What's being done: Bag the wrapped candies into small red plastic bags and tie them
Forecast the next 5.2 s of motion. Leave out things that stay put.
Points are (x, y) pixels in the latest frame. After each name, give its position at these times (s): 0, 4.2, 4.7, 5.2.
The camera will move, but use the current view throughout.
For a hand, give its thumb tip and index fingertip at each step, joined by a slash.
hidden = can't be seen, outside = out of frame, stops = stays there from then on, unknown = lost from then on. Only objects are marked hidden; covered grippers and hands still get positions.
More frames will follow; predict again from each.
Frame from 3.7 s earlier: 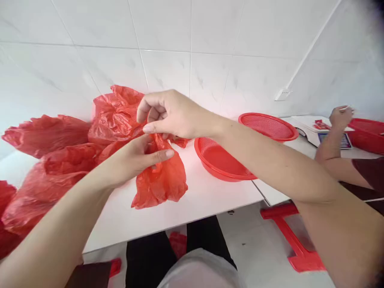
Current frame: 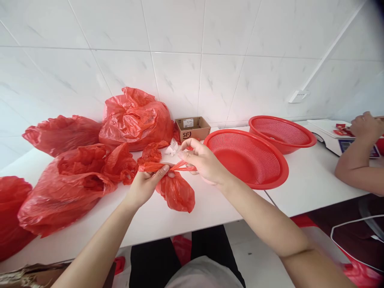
red plastic colander basket: (246, 159) (246, 159) (252, 145) (287, 131)
red plastic colander basket: (282, 134) hidden hidden (235, 161)
left hand: (170, 167)/(173, 172) (198, 197)/(193, 187) (242, 168)/(235, 161) (152, 171)/(151, 163)

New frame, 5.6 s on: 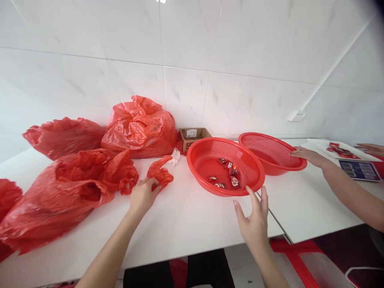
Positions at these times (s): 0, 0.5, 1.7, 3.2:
small red plastic bag: (160, 171) (191, 218) (175, 236) (188, 253)
handful of wrapped candies: (224, 183) (224, 183) (224, 183) (216, 181)
left hand: (159, 187)/(158, 187) (187, 230)/(180, 239) (145, 222)/(140, 226) (160, 221)/(161, 210)
right hand: (238, 204)/(244, 191) (201, 214)/(200, 210) (199, 235)/(198, 239) (221, 193)/(214, 186)

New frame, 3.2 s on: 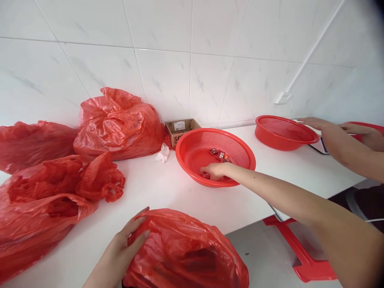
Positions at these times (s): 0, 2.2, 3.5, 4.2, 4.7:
small red plastic bag: (183, 252) (175, 230) (176, 218) (172, 225) (173, 222)
handful of wrapped candies: (207, 174) (188, 205) (176, 213) stops
few red wrapped candies: (224, 157) (224, 157) (221, 162) (180, 209) (185, 217)
left hand: (149, 227)/(151, 212) (157, 236)/(150, 211) (148, 216)/(142, 199) (145, 225)/(141, 206) (141, 229)/(127, 207)
right hand: (213, 185)/(206, 179) (187, 205)/(186, 196) (225, 169)/(219, 161) (184, 215)/(176, 207) (204, 149)/(201, 140)

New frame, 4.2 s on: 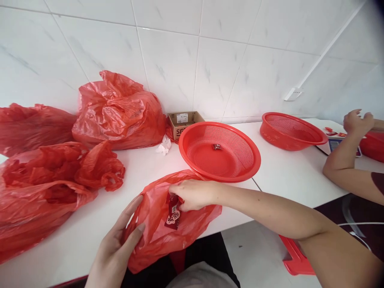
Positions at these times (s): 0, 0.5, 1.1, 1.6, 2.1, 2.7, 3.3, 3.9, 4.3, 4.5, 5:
small red plastic bag: (171, 218) (172, 216) (172, 216) (165, 215) (155, 201) (135, 247) (157, 202) (158, 201) (169, 186) (166, 189) (170, 209)
few red wrapped candies: (180, 203) (185, 211) (185, 211) (183, 215) hidden hidden hidden hidden hidden hidden hidden
dark red wrapped candy: (217, 146) (213, 145) (204, 142) hidden hidden hidden hidden hidden hidden hidden hidden
left hand: (144, 218)/(140, 198) (139, 222)/(126, 198) (117, 235)/(109, 210) (128, 251)/(125, 252) unknown
right hand: (183, 210)/(176, 201) (208, 144)/(205, 134) (202, 154)/(198, 149) (199, 193)/(199, 185) (222, 135)/(225, 123) (106, 160)/(101, 145) (204, 28)/outside (152, 164)/(143, 152) (192, 146)/(196, 157) (179, 144)/(183, 155) (163, 153)/(163, 154)

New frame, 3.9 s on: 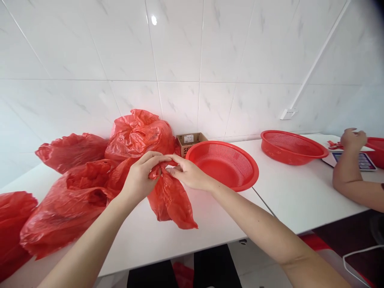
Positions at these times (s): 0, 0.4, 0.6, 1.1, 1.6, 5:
small red plastic bag: (171, 198) (179, 190) (177, 189) (179, 206) (178, 195) hidden
left hand: (158, 168)/(170, 162) (152, 191)/(152, 197) (149, 165)/(164, 177) (174, 172)/(171, 188) (174, 187)/(169, 184) (163, 190)/(161, 185)
right hand: (167, 170)/(162, 163) (196, 159)/(199, 168) (186, 157)/(189, 165) (175, 163)/(174, 164) (177, 180)/(174, 169) (281, 150)/(290, 146)

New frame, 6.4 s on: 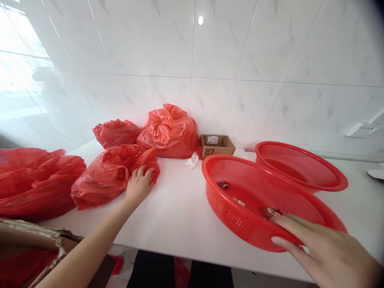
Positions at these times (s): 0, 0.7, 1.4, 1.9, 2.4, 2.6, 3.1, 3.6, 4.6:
small red plastic bag: (146, 164) (176, 197) (173, 215) (183, 212) (188, 214) (195, 216) (189, 207) (182, 209) hidden
red plastic colander basket: (267, 204) (262, 179) (260, 177) stops
left hand: (153, 180)/(157, 172) (166, 178)/(167, 181) (149, 212)/(152, 206) (150, 216)/(150, 226) (177, 226)/(178, 224) (176, 221)/(183, 216) (165, 204)/(155, 215) (151, 200)/(159, 193) unknown
right hand: (276, 233)/(265, 221) (238, 198)/(236, 187) (225, 216)/(223, 214) (190, 218)/(189, 204) (192, 230)/(183, 224) (196, 202)/(192, 189) (194, 209)/(189, 196) (205, 223)/(196, 198) (263, 199)/(260, 196)

